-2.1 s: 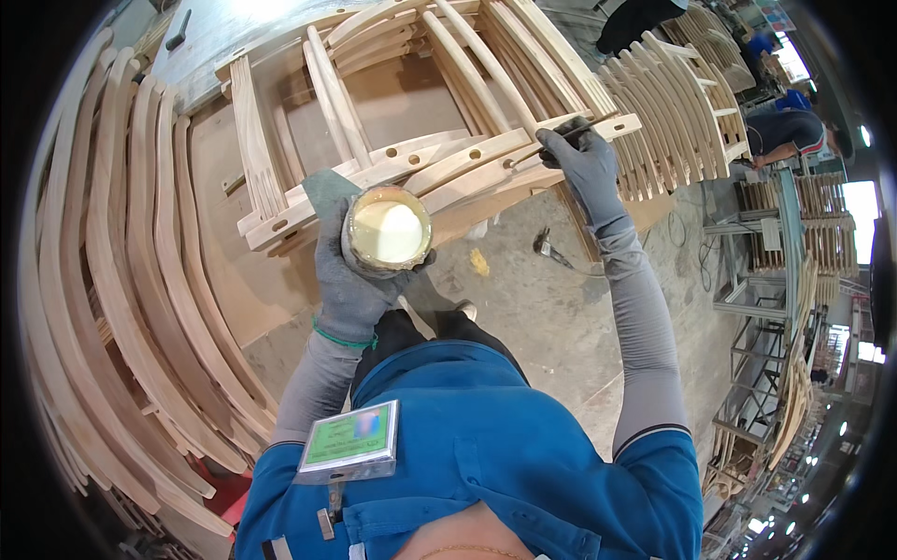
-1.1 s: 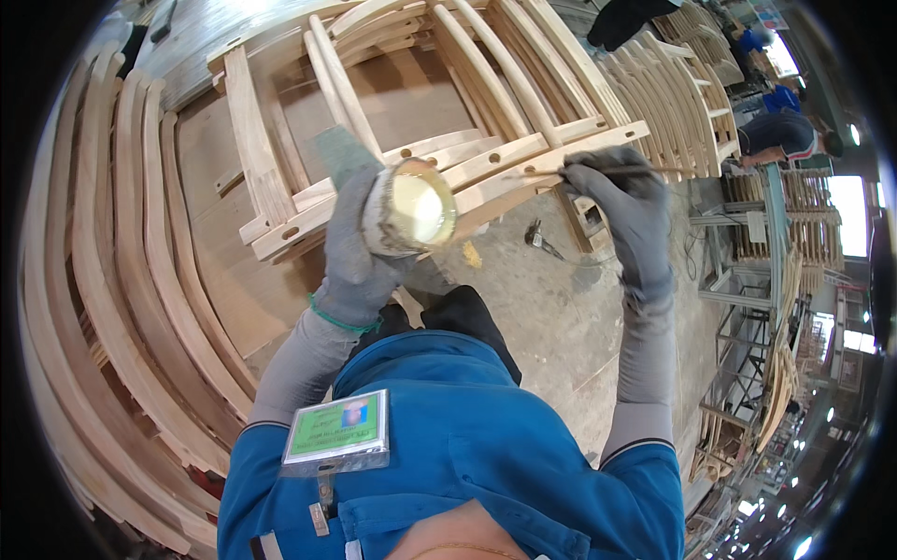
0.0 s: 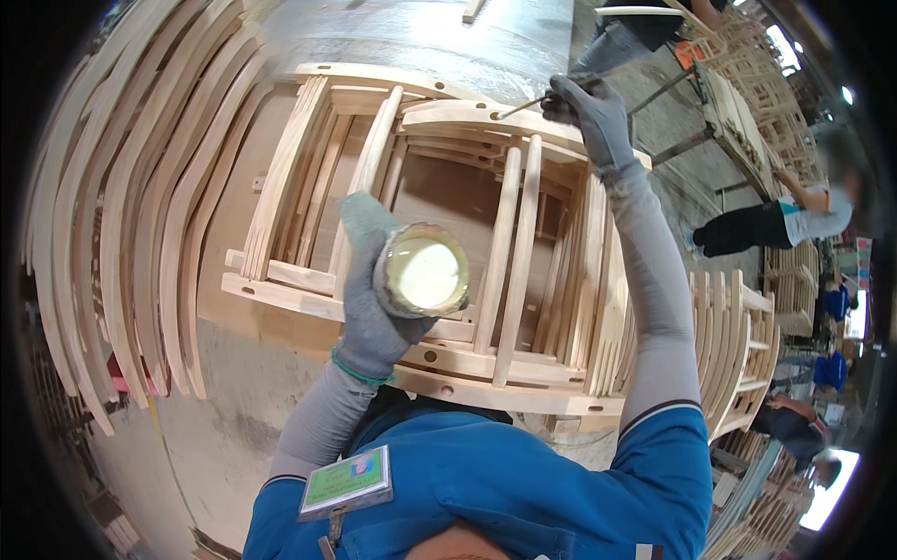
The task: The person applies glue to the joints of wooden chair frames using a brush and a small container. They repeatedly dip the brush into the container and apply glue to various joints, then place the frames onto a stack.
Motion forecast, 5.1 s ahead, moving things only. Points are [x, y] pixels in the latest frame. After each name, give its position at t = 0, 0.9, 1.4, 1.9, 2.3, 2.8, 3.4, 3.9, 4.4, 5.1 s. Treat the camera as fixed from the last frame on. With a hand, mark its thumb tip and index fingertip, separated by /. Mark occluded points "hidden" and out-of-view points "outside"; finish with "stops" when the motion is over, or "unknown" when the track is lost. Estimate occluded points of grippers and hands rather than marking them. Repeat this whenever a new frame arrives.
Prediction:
small round glue container: [422, 272] [366, 280] [422, 249] [504, 268] [518, 262] [449, 247] [437, 251] [445, 255] [482, 262] [538, 362]
thin wooden glue brush: [547, 97] [492, 76] [555, 194] [613, 262] [688, 190] [675, 148] [669, 113] [655, 136] [700, 176] [617, 383]
flat gray-green scraper plate: [366, 217] [302, 241] [355, 192] [461, 196] [482, 193] [406, 189] [389, 194] [398, 197] [441, 190] [533, 279]
left hand: [368, 238]/[425, 230] [306, 262]/[364, 237] [362, 219]/[414, 204] [508, 288]/[494, 221] [494, 229]/[522, 222] [404, 209]/[454, 208] [388, 216]/[441, 210] [397, 219]/[450, 214] [436, 219]/[485, 218] [526, 342]/[542, 307]
right hand: [562, 77]/[558, 84] [482, 84]/[487, 80] [571, 197]/[570, 178] [636, 252]/[617, 253] [704, 185]/[691, 184] [673, 132]/[673, 138] [643, 118]/[649, 122] [650, 122]/[651, 132] [704, 175]/[699, 170] [654, 389]/[637, 381]

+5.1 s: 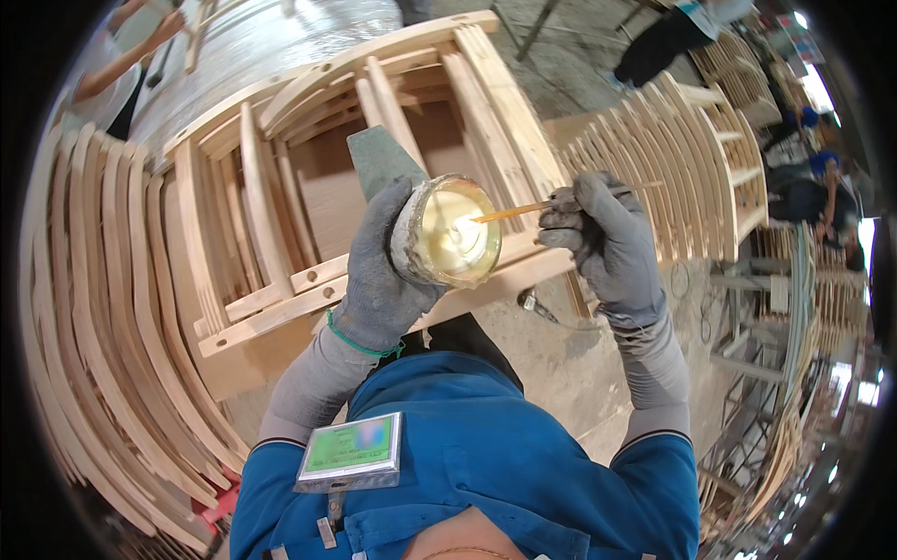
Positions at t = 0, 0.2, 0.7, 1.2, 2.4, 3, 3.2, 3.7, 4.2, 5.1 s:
small round glue container: [447, 232] [501, 249] [449, 247] [416, 259] [358, 256] [244, 387] [221, 437] [181, 540] outside [151, 553]
thin wooden glue brush: [547, 204] [579, 232] [629, 244] [618, 257] [564, 182] [221, 362] [182, 461] [207, 558] [163, 539] [139, 534]
flat gray-green scraper plate: [383, 160] [452, 170] [396, 177] [362, 192] [280, 219] [182, 378] [171, 430] outside outside hidden
left hand: [410, 217]/[421, 181] [475, 237]/[482, 194] [478, 290]/[419, 194] [391, 245]/[406, 206] [296, 241]/[333, 209] [198, 394]/[217, 350] [184, 442]/[191, 406] [193, 550]/[174, 543] outside [156, 547]/outside
right hand: [593, 187]/[571, 190] [625, 216]/[598, 215] [650, 234]/[645, 232] [597, 262]/[601, 251] [570, 180]/[576, 151] [240, 385]/[207, 365] [194, 463]/[173, 459] outside [167, 541]/[152, 534] [141, 535]/[129, 530]

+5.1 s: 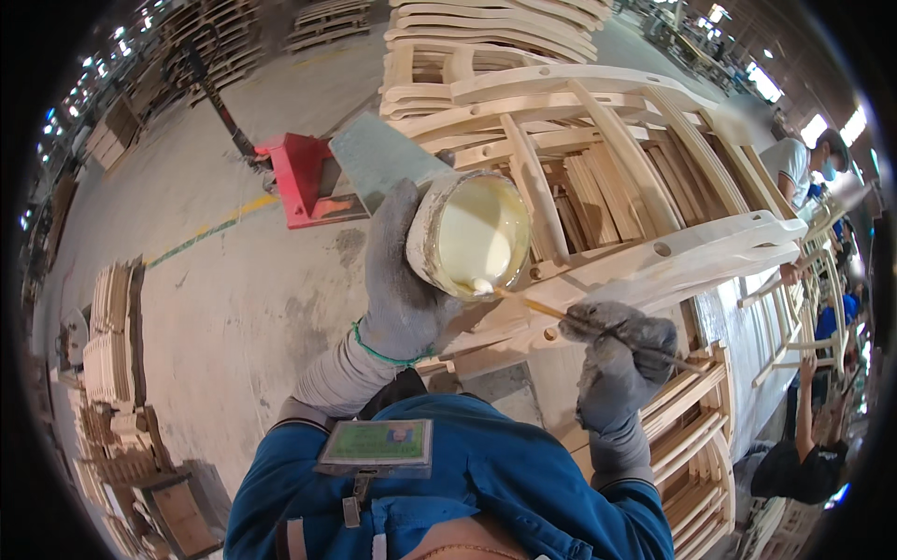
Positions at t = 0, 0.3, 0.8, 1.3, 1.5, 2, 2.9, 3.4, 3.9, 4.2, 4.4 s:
small round glue container: [469, 234] [462, 196] [410, 181] [424, 148] [430, 125] [455, 51] [453, 46] [468, 48] stops
thin wooden glue brush: [596, 329] [565, 259] [733, 254] [735, 220] [737, 223] [717, 250] [501, 20] [570, 25] [584, 32] [579, 27] [582, 24]
flat gray-green scraper plate: [378, 157] [408, 132] [394, 120] [409, 89] [417, 70] [446, 10] [450, 16] [462, 19] stops
left hand: [491, 279]/[421, 183] [463, 234]/[434, 155] [384, 134]/[425, 145] [396, 105]/[438, 115] [409, 92]/[447, 99] [436, 19]/[480, 36] [442, 24]/[472, 30] [458, 25]/[488, 33] stops
right hand: [599, 344]/[631, 332] [599, 291]/[616, 286] [754, 233]/[756, 253] [715, 197]/[727, 227] [714, 202]/[726, 232] [731, 229]/[736, 246] [511, 10]/[514, 17] [579, 7]/[589, 25] [564, 33]/[575, 40] stops

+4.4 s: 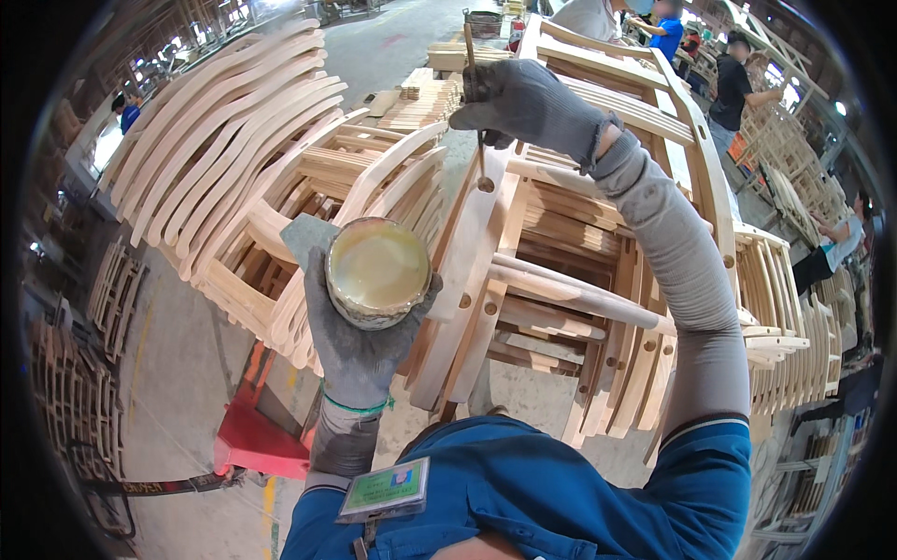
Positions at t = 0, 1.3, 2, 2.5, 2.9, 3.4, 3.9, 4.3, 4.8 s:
small round glue container: [377, 272] [490, 213] [377, 195] [377, 194] [381, 188] [457, 180] [508, 204] [464, 185] [391, 195]
thin wooden glue brush: [475, 95] [587, 154] [555, 44] [554, 30] [562, 30] [580, 91] [597, 161] [722, 106] [716, 104]
flat gray-green scraper plate: [308, 237] [413, 161] [317, 162] [319, 162] [318, 157] [379, 130] [433, 144] [402, 129] [336, 147]
left hand: [314, 256]/[367, 226] [427, 179]/[488, 164] [318, 184]/[365, 159] [316, 182]/[363, 162] [322, 178]/[368, 157] [389, 151]/[449, 136] [441, 163]/[506, 153] [397, 148]/[467, 138] [389, 187]/[377, 159]
right hand: [459, 124]/[483, 117] [616, 135]/[587, 135] [555, 18]/[561, 26] [536, 24]/[542, 28] [553, 22]/[553, 24] [566, 110]/[555, 93] [643, 145]/[622, 145] [751, 103]/[737, 106] [708, 83]/[717, 84]

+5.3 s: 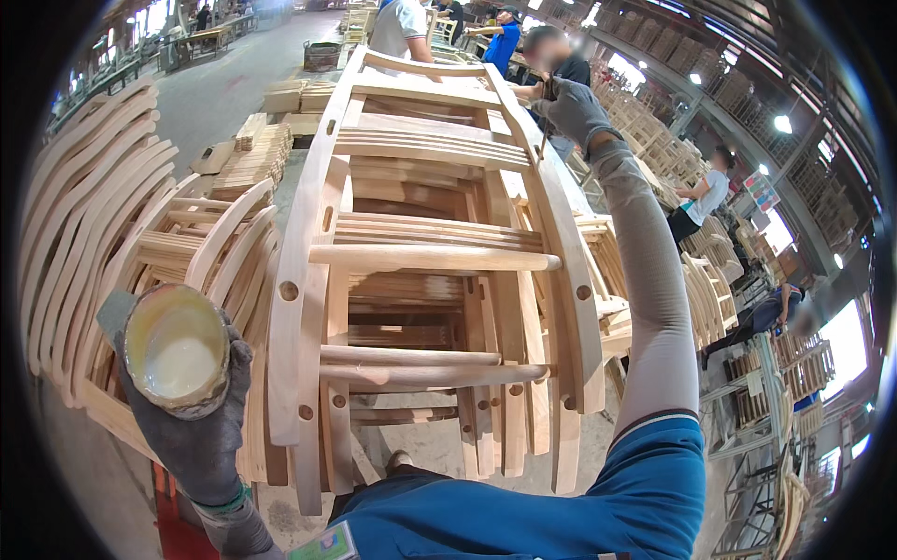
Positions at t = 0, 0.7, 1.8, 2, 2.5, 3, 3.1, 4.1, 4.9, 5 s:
small round glue container: [178, 350] [164, 381] [683, 404] [682, 388] [677, 315] [671, 294] [670, 295] [614, 286] [639, 279] [641, 278]
thin wooden glue brush: [547, 109] [603, 166] [721, 441] [732, 419] [709, 336] [695, 322] [694, 322] [660, 299] [680, 288] [677, 290]
flat gray-green scraper plate: [115, 314] [105, 347] [682, 379] [676, 357] [666, 285] [657, 267] [656, 267] [599, 259] [622, 253] [622, 253]
left hand: [200, 355]/[157, 311] [117, 381]/[147, 336] [676, 393]/[689, 382] [674, 370]/[685, 367] [671, 298]/[672, 298] [666, 283]/[665, 282] [662, 279]/[664, 280] [604, 269]/[606, 270] [629, 265]/[631, 265] [630, 265]/[632, 265]
right hand: [538, 104]/[545, 96] [592, 182]/[584, 179] [726, 439]/[725, 437] [732, 420]/[735, 415] [699, 337]/[702, 333] [698, 325]/[701, 321] [696, 324]/[698, 321] [655, 298]/[655, 303] [675, 290]/[678, 285] [671, 296]/[674, 289]

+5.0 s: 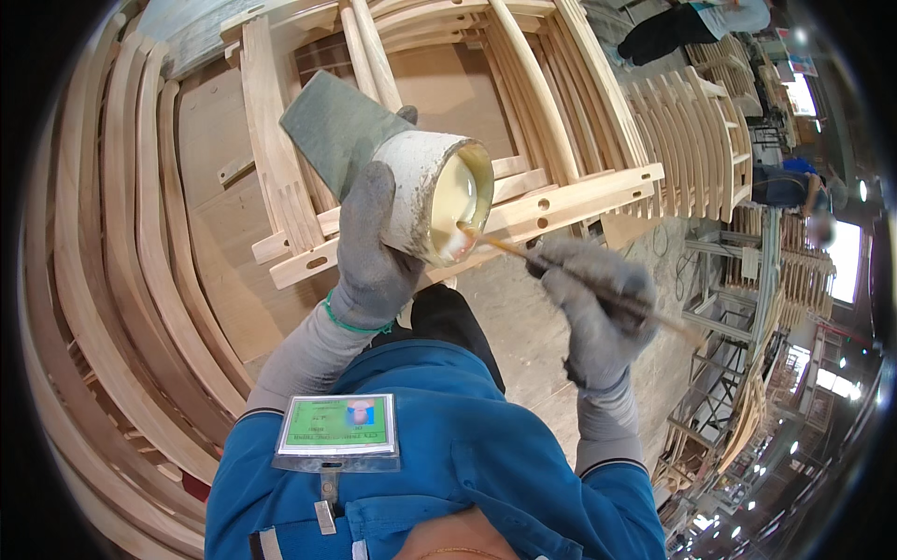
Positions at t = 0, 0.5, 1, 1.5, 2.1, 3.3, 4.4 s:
small round glue container: [435, 197] [447, 134] [424, 134] [397, 159] [437, 93] [541, 68] [501, 88]
thin wooden glue brush: [577, 281] [592, 216] outside outside outside [610, 1] outside
flat gray-green scraper plate: [335, 126] [336, 97] [339, 131] [313, 168] [358, 73] [485, 30] [441, 59]
left hand: [362, 174]/[417, 137] [358, 117]/[409, 82] [365, 144]/[380, 109] [340, 177]/[350, 141] [385, 90]/[400, 62] [498, 49]/[521, 42] [456, 77]/[476, 64]
right hand: [543, 295]/[563, 278] [584, 230]/[597, 222] outside outside outside outside outside

